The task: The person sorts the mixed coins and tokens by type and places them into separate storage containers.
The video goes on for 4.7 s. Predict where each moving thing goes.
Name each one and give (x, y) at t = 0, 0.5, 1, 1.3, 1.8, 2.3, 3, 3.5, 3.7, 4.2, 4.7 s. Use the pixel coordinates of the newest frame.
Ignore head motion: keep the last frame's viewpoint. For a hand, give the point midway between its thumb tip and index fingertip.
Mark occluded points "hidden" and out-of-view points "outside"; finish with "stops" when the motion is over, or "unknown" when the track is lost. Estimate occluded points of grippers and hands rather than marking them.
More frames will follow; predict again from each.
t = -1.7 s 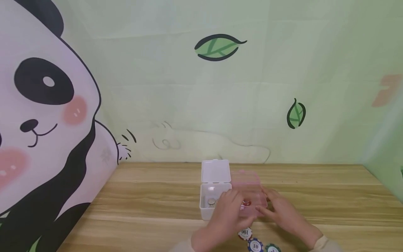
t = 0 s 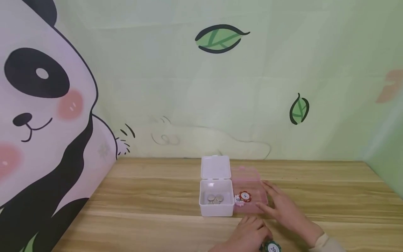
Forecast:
green poker chip marked 20: (273, 247) (272, 248) (272, 247) (271, 246) (271, 242) (268, 237) (259, 221) (252, 204) (250, 197) (250, 192) (250, 192)
left hand: (261, 237) (260, 237) (258, 236) (258, 234) (262, 233) (261, 227) (251, 212) (244, 198) (242, 192) (243, 188) (243, 188)

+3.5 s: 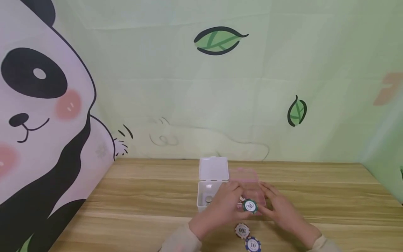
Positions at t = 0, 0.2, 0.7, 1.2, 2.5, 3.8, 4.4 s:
green poker chip marked 20: (250, 206) (248, 198) (248, 194) (248, 193) (250, 200) stops
left hand: (242, 199) (240, 193) (241, 189) (241, 189) (241, 189) (244, 220) (247, 232)

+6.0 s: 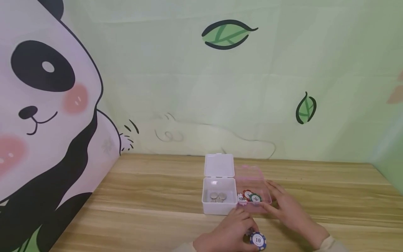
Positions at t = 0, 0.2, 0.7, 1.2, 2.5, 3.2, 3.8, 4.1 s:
blue poker chip marked 10: (258, 240) (258, 240) (259, 236) (255, 222) (251, 192) (250, 203) stops
left hand: (251, 231) (251, 231) (252, 227) (249, 213) (244, 186) (244, 184) (245, 188) (248, 196)

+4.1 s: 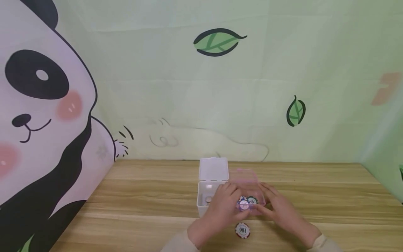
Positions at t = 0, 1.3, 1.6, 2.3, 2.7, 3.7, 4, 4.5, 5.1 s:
white poker chip marked 100: (242, 230) (242, 231) (243, 230) (243, 230) (243, 232) (247, 233) (246, 228) (246, 218) (244, 199)
left hand: (242, 198) (238, 218) (238, 222) (236, 222) (237, 225) (241, 223) (241, 218) (241, 209) (238, 193)

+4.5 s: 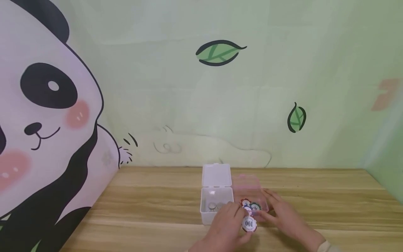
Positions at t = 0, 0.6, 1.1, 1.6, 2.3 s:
white poker chip marked 100: (249, 224) (247, 205) (247, 201) (247, 199) (246, 203)
left hand: (244, 215) (241, 198) (241, 194) (241, 193) (241, 191)

